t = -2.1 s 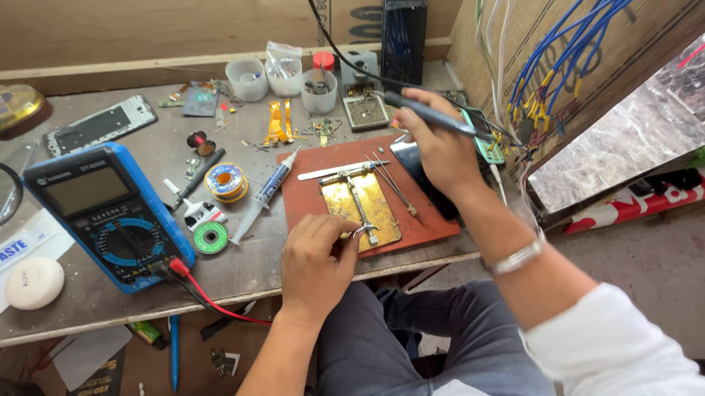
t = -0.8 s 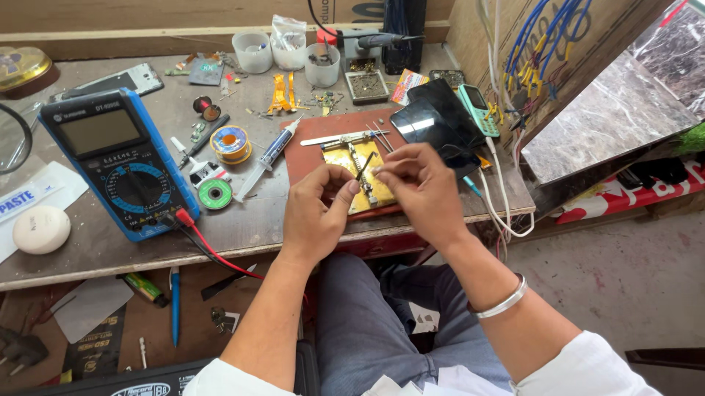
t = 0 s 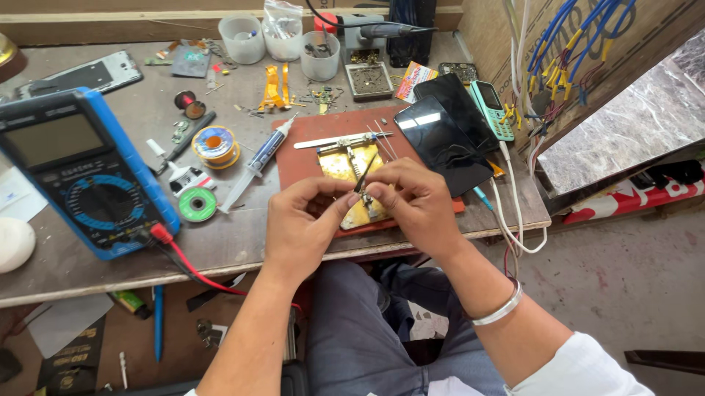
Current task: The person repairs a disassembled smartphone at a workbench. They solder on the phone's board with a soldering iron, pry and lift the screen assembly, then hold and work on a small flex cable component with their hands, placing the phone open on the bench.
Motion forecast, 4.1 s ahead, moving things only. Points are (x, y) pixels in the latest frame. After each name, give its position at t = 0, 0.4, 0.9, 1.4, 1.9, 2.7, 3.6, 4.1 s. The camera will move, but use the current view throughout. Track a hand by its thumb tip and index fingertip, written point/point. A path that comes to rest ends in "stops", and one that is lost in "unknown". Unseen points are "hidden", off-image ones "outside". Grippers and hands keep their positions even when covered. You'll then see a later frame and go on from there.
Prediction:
small black flex cable: (363, 176) (406, 174) (360, 174) (357, 183) (344, 176) (333, 165) (304, 169) (296, 165)
left hand: (354, 198)/(352, 190) (392, 189)/(390, 176) (362, 184)/(356, 179) (335, 168)/(343, 174) (342, 171)/(314, 149) (326, 168)/(293, 139) (311, 173)/(286, 147) (302, 165)/(277, 139)
right hand: (373, 189)/(370, 182) (404, 190)/(412, 182) (369, 195)/(370, 187) (373, 191)/(375, 190) (365, 190)/(369, 189) (357, 175)/(372, 143) (339, 174)/(353, 156) (332, 171)/(339, 144)

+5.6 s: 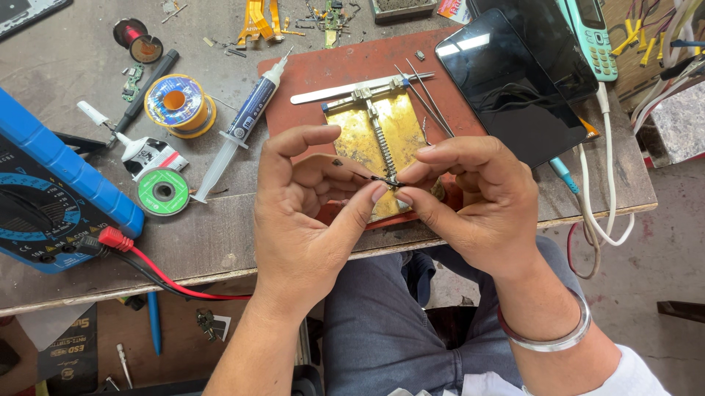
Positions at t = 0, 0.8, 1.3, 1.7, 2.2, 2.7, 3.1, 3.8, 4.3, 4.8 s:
small black flex cable: (377, 179) (384, 187) (375, 178) (374, 181) (384, 184) (384, 177) (399, 169) (395, 175) (395, 168) (389, 151)
left hand: (381, 191)/(333, 134) (385, 198)/(352, 152) (383, 190)/(340, 136) (383, 189)/(344, 144) (394, 193)/(348, 135) (386, 180)/(325, 134) (396, 179)/(333, 109) (393, 185)/(338, 143) (387, 171)/(339, 117) (383, 151)/(334, 105)
right hand: (409, 192)/(427, 152) (418, 194)/(430, 172) (421, 197)/(449, 166) (438, 186)/(480, 156) (421, 193)/(454, 163) (425, 192)/(457, 160) (440, 183)/(471, 156) (434, 190)/(456, 171) (433, 181)/(445, 169) (534, 123)/(562, 94)

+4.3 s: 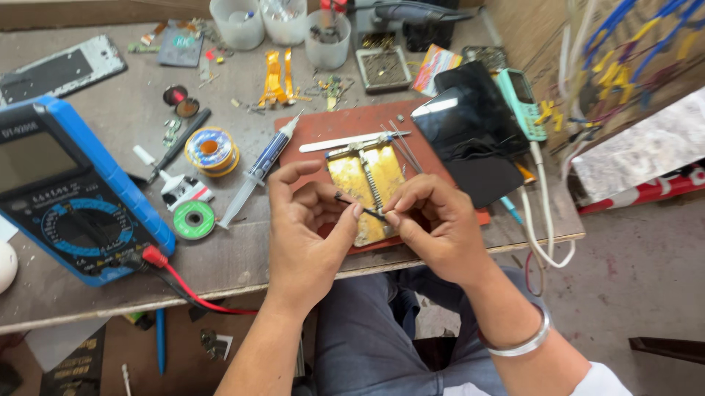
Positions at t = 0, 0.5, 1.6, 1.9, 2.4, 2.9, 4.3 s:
small black flex cable: (363, 208) (359, 195) (366, 178) (369, 168) (317, 152) (298, 156) (302, 151)
opened black smartphone: (466, 147) (466, 147) (473, 128) (473, 122) (441, 118) (319, 98) (474, 84)
charging cable with teal plug: (511, 209) hidden (512, 191) (524, 186) (496, 195) (383, 151) (522, 150)
left hand: (357, 211)/(319, 168) (353, 195)/(315, 159) (358, 176)/(321, 139) (361, 169)/(326, 130) (307, 151)/(268, 126) (286, 155)/(248, 134) (289, 150)/(254, 130)
right hand: (395, 219)/(404, 209) (467, 175)/(486, 154) (494, 162)/(506, 124) (510, 145)/(508, 115) (488, 145)/(479, 116) (359, 111)/(352, 78) (520, 112)/(514, 101)

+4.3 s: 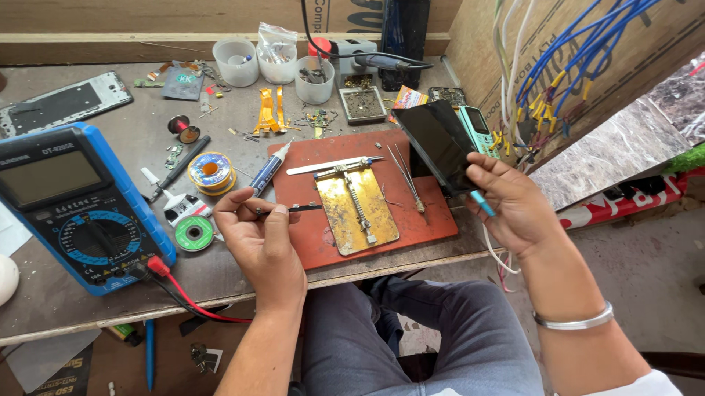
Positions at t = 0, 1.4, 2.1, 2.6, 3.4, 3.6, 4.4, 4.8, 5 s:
opened black smartphone: (439, 147) (399, 189) (407, 184) (410, 182) (407, 179) (407, 179) (407, 179) (413, 187) (417, 193)
gold PCB holder: (357, 207) (357, 207) (357, 207) (357, 207) (358, 205) (353, 198) (330, 163) stops
flat silver tweezers: (331, 166) (331, 166) (331, 166) (331, 166) (331, 166) (331, 160) (322, 127) stops
charging cable with teal plug: (483, 204) hidden hidden hidden hidden hidden hidden (443, 236) (447, 239)
left hand: (281, 208)/(250, 192) (284, 205)/(255, 188) (286, 206)/(257, 188) (285, 206)/(255, 189) (287, 205)/(258, 189) stops
right hand: (478, 172)/(473, 161) (415, 223)/(421, 214) (408, 226)/(415, 219) (410, 226)/(413, 211) (378, 242)/(380, 226) (371, 235)/(371, 220) (384, 197)/(396, 173) (412, 235)/(450, 192) (419, 236)/(453, 185)

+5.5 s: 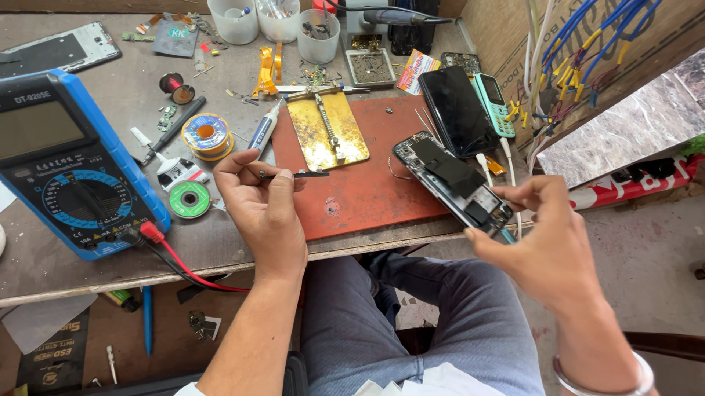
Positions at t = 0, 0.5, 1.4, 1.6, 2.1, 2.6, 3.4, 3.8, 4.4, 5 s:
small black flex cable: (297, 175) (283, 175) (288, 174) (282, 175) (316, 178) (310, 176) (308, 175) (307, 176) (316, 178) (325, 186)
opened black smartphone: (452, 185) (367, 206) (350, 203) stops
charging cable with teal plug: (507, 235) (439, 203) (429, 196) stops
left hand: (285, 172)/(254, 155) (269, 173)/(236, 157) (274, 173)/(239, 155) (271, 175)/(230, 160) (307, 175)/(277, 152) (302, 171)/(269, 153) (299, 170)/(265, 153) (298, 171)/(264, 152) (309, 174)/(272, 154) (318, 184)/(280, 156)
right hand: (473, 234)/(523, 194) (422, 230)/(437, 189) (377, 202)/(384, 176) (347, 235)/(361, 196) (351, 241)/(355, 220) (352, 189)/(353, 184) (349, 189)/(353, 185) (347, 201)/(347, 184) (346, 202)/(348, 181) (347, 183)/(357, 176)

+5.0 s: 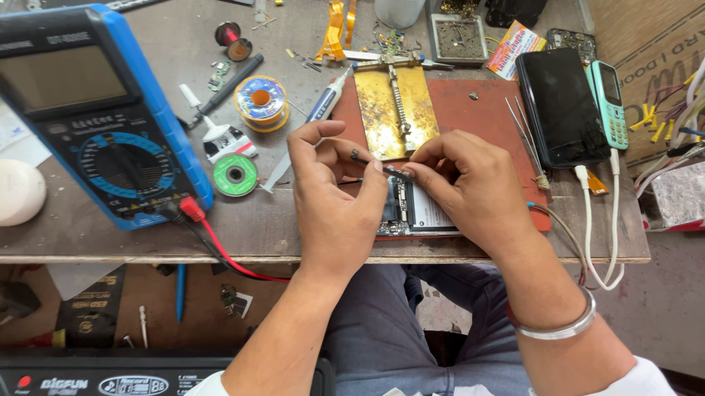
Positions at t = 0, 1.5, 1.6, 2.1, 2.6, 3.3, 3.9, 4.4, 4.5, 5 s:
small black flex cable: (383, 168) (401, 177) (399, 177) (399, 179) (405, 179) (406, 198) (396, 195) stops
left hand: (378, 166)/(339, 127) (398, 172)/(378, 155) (396, 173)/(376, 154) (394, 174)/(376, 154) (388, 173)/(379, 152) (373, 188)/(377, 156) (372, 187)/(359, 133) (373, 185)/(346, 118) stops
right hand: (408, 168)/(420, 162) (409, 170)/(419, 160) (410, 171)/(420, 162) (420, 170)/(426, 162) (421, 190)/(421, 179) (430, 215)/(423, 200) (418, 221)/(416, 201) stops

